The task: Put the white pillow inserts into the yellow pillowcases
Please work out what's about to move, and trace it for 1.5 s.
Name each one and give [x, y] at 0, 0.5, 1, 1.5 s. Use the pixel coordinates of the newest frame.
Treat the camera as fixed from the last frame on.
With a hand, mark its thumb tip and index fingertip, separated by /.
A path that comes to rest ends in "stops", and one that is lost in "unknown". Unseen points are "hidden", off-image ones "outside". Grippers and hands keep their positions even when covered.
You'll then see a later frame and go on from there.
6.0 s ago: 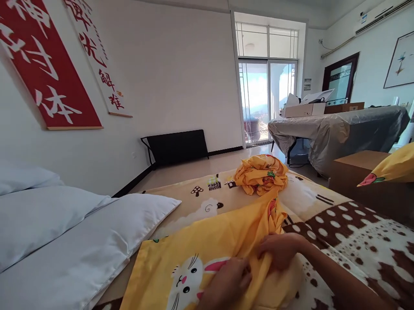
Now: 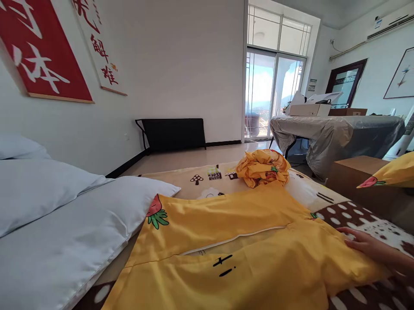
yellow pillowcase with rabbit and carrot print: [239, 250] [242, 260] [245, 258] [246, 255]
right hand: [344, 241]/[337, 233] [363, 249]/[356, 242] [290, 240]/[287, 248] [294, 241]/[290, 243]

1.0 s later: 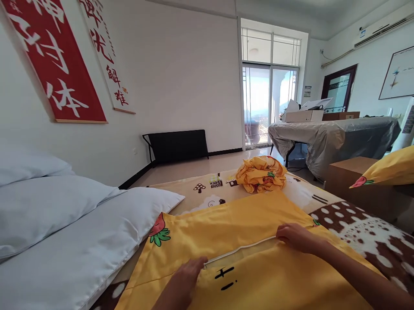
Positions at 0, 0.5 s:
left hand: [195, 277]/[206, 270] [194, 276]/[197, 274]

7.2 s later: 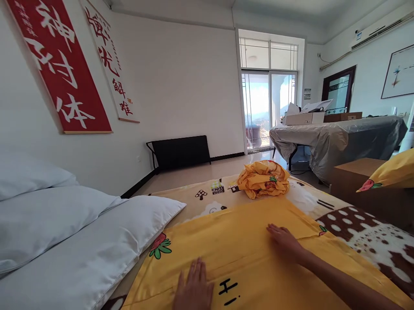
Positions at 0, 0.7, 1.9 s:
yellow pillowcase with rabbit and carrot print: [243, 261] [243, 262] [241, 248]
right hand: [273, 239]/[266, 230] [290, 219]/[287, 213] [276, 211]/[274, 206]

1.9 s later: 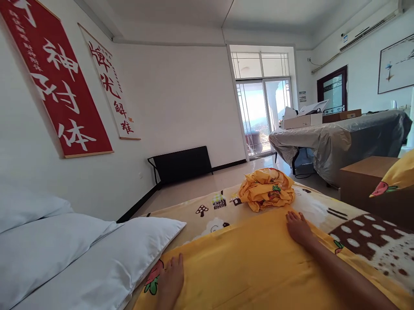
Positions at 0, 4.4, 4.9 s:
yellow pillowcase with rabbit and carrot print: [249, 276] outside [244, 292]
left hand: [182, 269]/[186, 256] outside unknown
right hand: [285, 227]/[282, 220] outside/[361, 290] outside/[235, 299]

